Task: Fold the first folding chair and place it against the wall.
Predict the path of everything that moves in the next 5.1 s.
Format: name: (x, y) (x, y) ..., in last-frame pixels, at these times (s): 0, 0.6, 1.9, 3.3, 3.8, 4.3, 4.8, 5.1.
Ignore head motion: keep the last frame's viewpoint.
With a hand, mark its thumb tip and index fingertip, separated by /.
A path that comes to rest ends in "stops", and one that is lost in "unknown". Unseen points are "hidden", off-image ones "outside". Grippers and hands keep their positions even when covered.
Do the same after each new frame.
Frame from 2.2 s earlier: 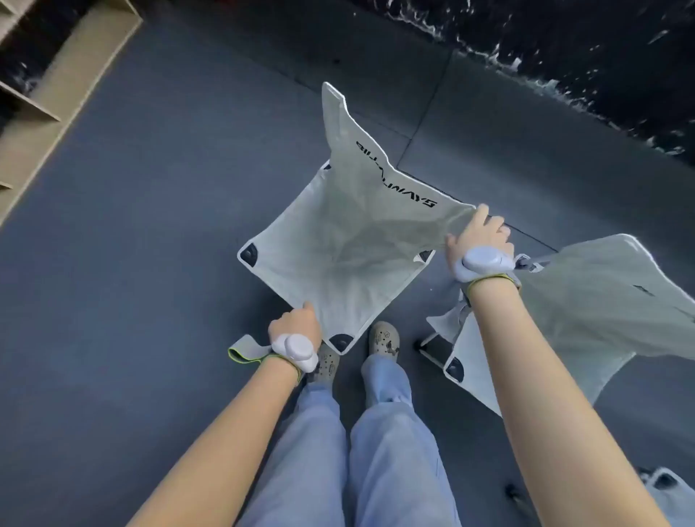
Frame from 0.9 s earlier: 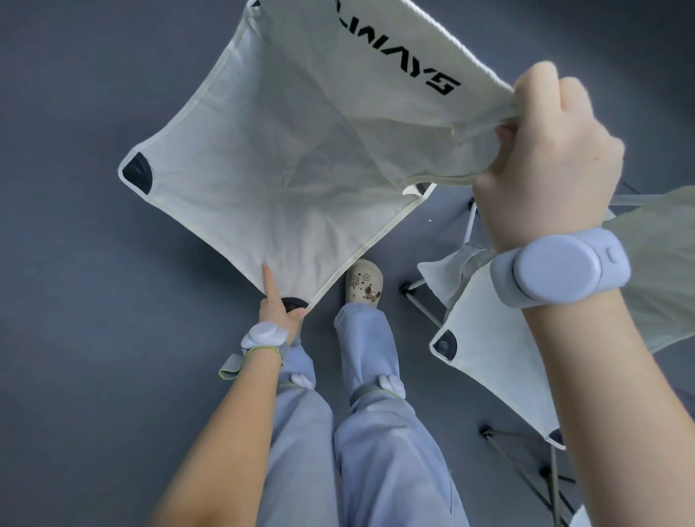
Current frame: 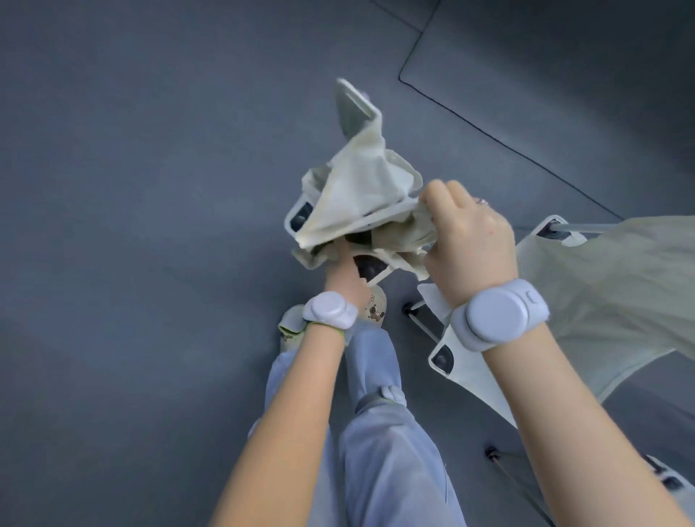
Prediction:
beige folding chair with black lettering: (361, 201) (393, 205) outside outside outside outside outside outside
left hand: (357, 279)/(333, 237) (320, 207)/(321, 188) outside outside outside outside outside outside
right hand: (453, 256)/(433, 223) (481, 227)/(464, 184) outside outside outside outside outside outside

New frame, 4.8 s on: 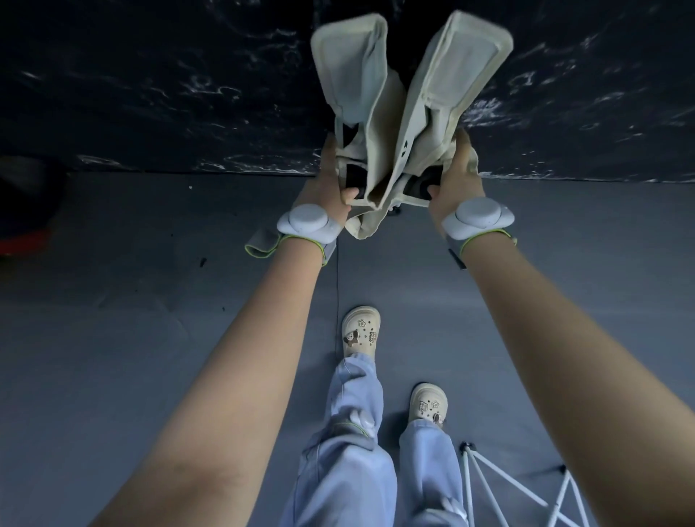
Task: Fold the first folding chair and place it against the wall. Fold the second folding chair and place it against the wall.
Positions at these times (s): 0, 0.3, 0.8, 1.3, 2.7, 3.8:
beige folding chair with black lettering: (396, 130) (399, 140) (349, 118) stops
beige folding chair with black lettering: (510, 489) (510, 489) (510, 489) (510, 489) (510, 489) outside
left hand: (344, 189)/(327, 133) (345, 205)/(322, 158) (373, 303)/(368, 282) outside/(454, 520) outside outside
right hand: (439, 180)/(465, 134) (444, 201)/(473, 150) (461, 311)/(483, 282) outside outside outside

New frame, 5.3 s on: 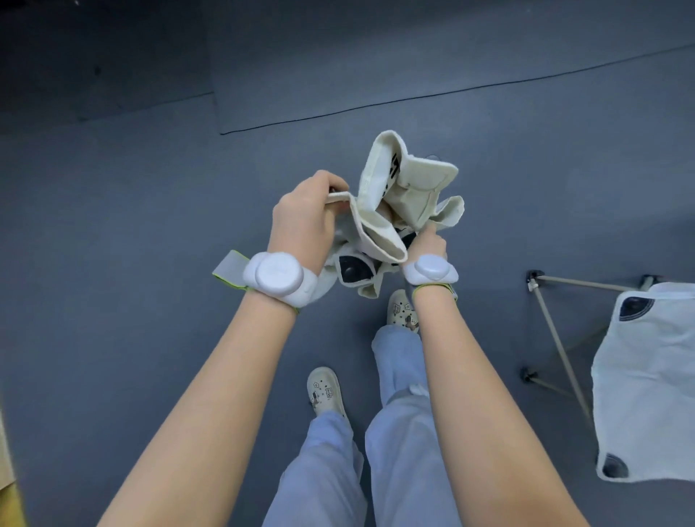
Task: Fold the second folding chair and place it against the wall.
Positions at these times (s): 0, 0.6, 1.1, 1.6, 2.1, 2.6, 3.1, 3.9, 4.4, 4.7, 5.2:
beige folding chair with black lettering: (391, 212) (386, 217) (338, 150) outside outside outside outside outside outside outside outside
left hand: (323, 201)/(340, 188) (314, 199)/(339, 182) (270, 123)/(289, 125) outside outside outside outside outside outside outside outside
right hand: (410, 250)/(424, 236) (430, 194)/(435, 156) (361, 83)/(334, 75) outside outside outside outside outside outside outside unknown

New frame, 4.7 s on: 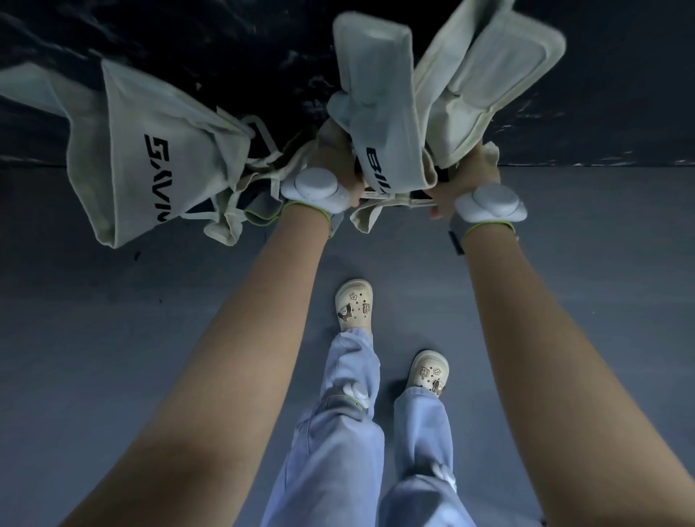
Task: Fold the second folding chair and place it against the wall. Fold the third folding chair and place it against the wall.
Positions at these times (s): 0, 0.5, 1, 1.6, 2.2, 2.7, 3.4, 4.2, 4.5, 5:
beige folding chair with black lettering: (163, 152) (163, 152) (163, 152) (151, 155) (182, 151) (191, 143) (241, 121) stops
beige folding chair with black lettering: (418, 120) (407, 131) (362, 141) (360, 148) (364, 139) (360, 142) (345, 116) stops
left hand: (359, 179)/(346, 161) (344, 188)/(345, 185) (293, 200)/(296, 192) (281, 221)/(246, 200) (307, 225)/(268, 205) (288, 227)/(268, 205) (337, 462)/(355, 448) outside outside outside

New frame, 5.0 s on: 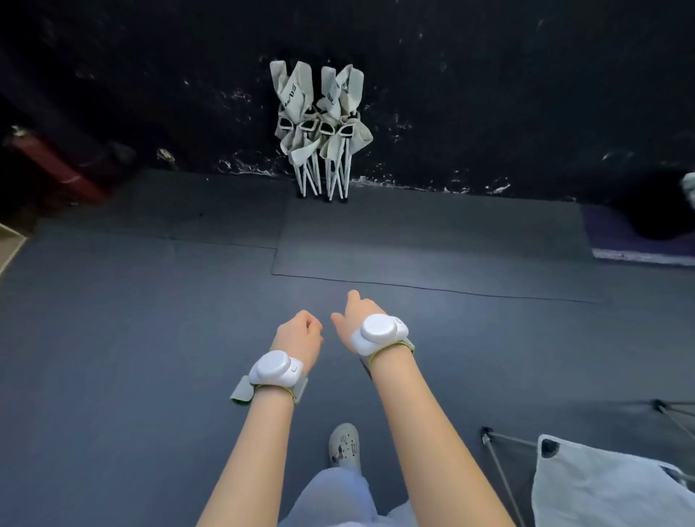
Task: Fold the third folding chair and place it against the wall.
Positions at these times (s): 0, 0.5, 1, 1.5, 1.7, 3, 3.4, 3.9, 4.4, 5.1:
white TAN LOOK folding chair: (608, 487) (608, 487) (608, 487) (608, 487) (608, 487) outside outside outside outside outside
left hand: (309, 325)/(319, 331) (434, 429)/(441, 438) outside outside outside outside outside outside outside outside
right hand: (339, 310)/(352, 308) (489, 428)/(497, 423) outside outside outside outside outside outside outside outside

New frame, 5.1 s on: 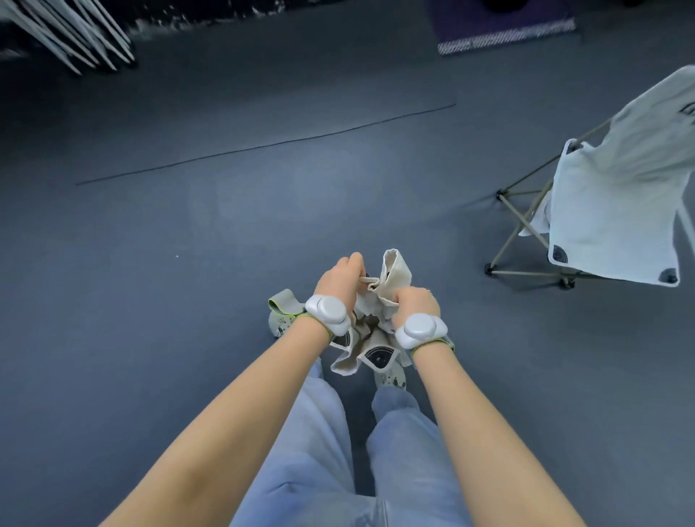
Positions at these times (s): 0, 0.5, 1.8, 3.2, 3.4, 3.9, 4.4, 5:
beige folding chair with black lettering: (103, 29) (103, 29) (103, 29) (103, 29) (103, 29) (103, 29) (103, 29) outside
white TAN LOOK folding chair: (375, 315) (161, 125) outside outside outside outside outside outside
left hand: (343, 283)/(359, 275) (116, 110)/(125, 87) outside outside outside outside outside outside
right hand: (406, 310)/(404, 312) (218, 113)/(210, 118) outside outside outside outside outside outside

